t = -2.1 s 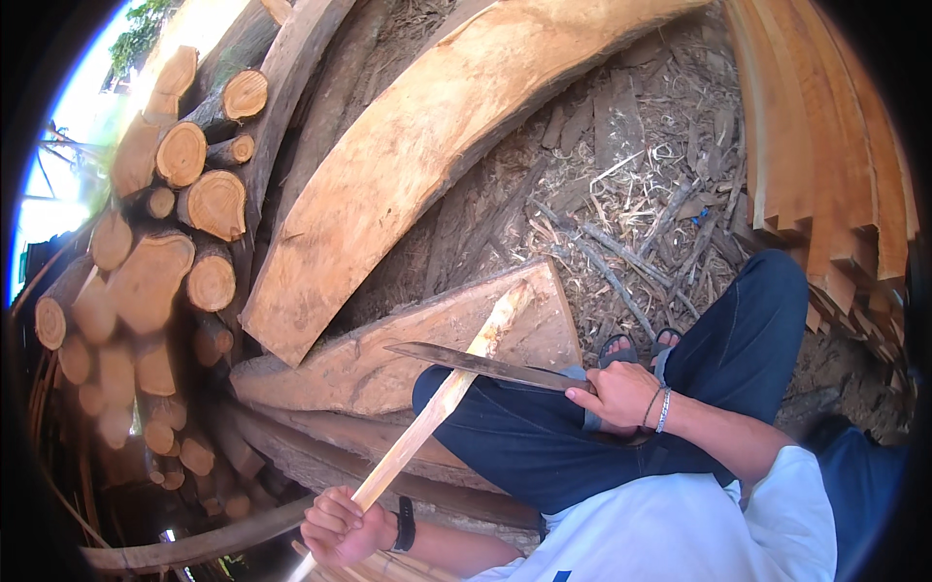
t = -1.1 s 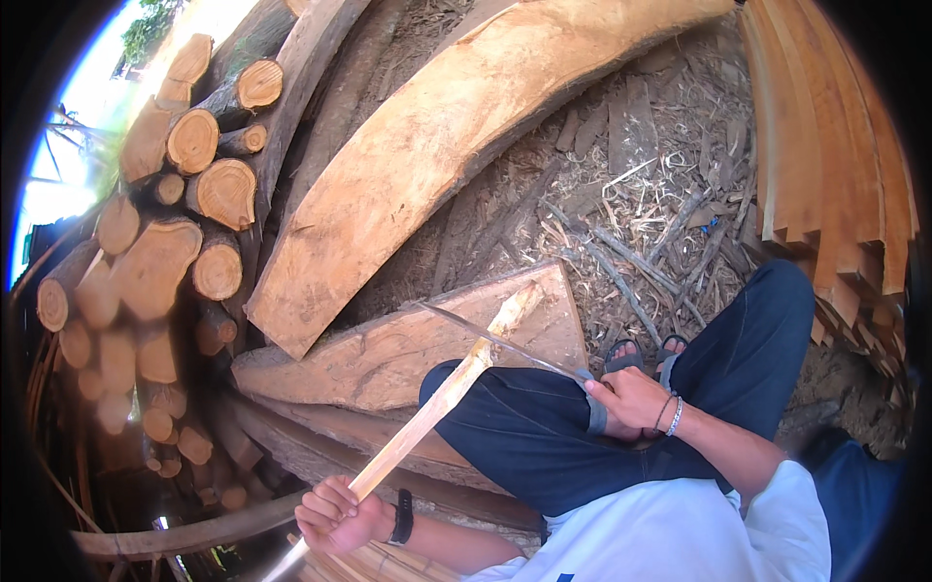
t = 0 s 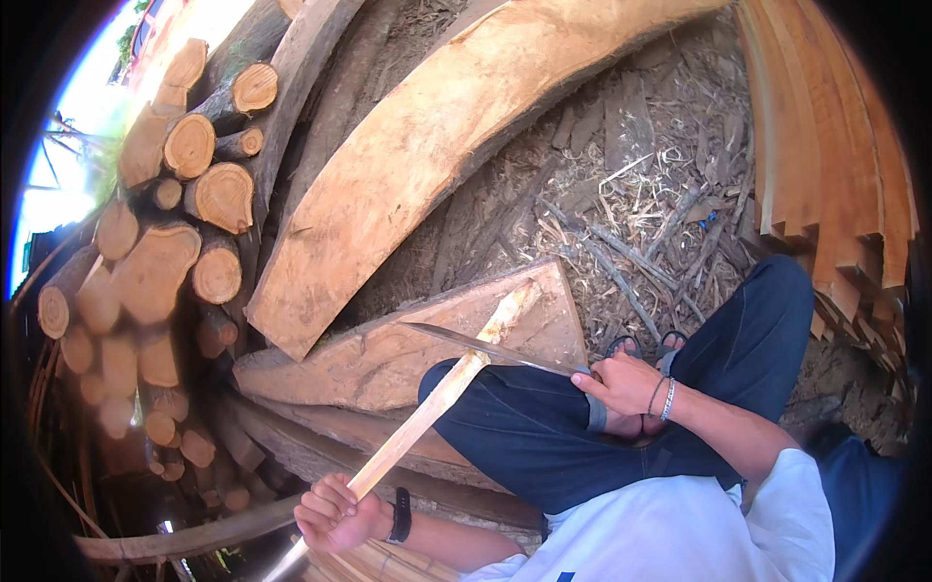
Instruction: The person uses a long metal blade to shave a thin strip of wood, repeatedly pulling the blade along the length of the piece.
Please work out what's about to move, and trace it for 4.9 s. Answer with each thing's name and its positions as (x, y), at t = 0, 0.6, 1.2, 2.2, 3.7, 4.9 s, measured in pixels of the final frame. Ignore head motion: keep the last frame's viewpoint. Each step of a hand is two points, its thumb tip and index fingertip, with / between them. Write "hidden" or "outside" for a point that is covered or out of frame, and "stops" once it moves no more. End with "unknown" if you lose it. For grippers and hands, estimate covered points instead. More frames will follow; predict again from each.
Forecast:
long metal blade: (502, 354) (531, 335) (523, 345) (526, 347) (513, 351) (513, 346)
left hand: (295, 521)/(330, 526) (306, 530)/(340, 532) (306, 533)/(340, 534) (299, 524)/(332, 528) (298, 525)/(334, 528) (317, 542)/(349, 541)
right hand: (577, 377)/(606, 389) (594, 372)/(621, 378) (596, 380)/(618, 392) (600, 377)/(623, 392) (584, 382)/(608, 395) (586, 378)/(610, 395)

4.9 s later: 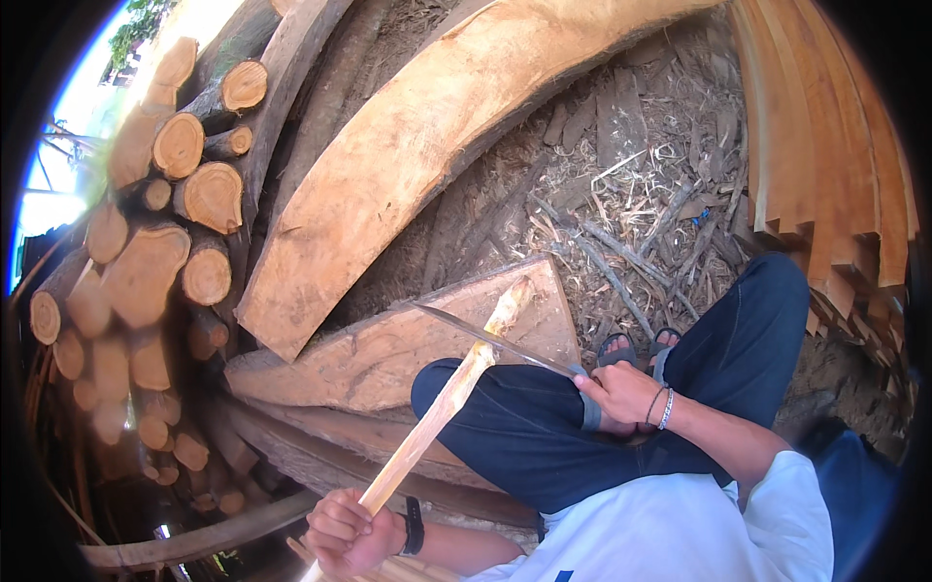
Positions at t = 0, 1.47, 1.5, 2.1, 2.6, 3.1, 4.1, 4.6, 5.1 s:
left hand: (313, 549)/(346, 547) (288, 525)/(323, 532) (287, 525)/(322, 532) (295, 531)/(330, 537) (301, 537)/(335, 541) (304, 539)/(338, 542) (295, 531)/(330, 537) stops

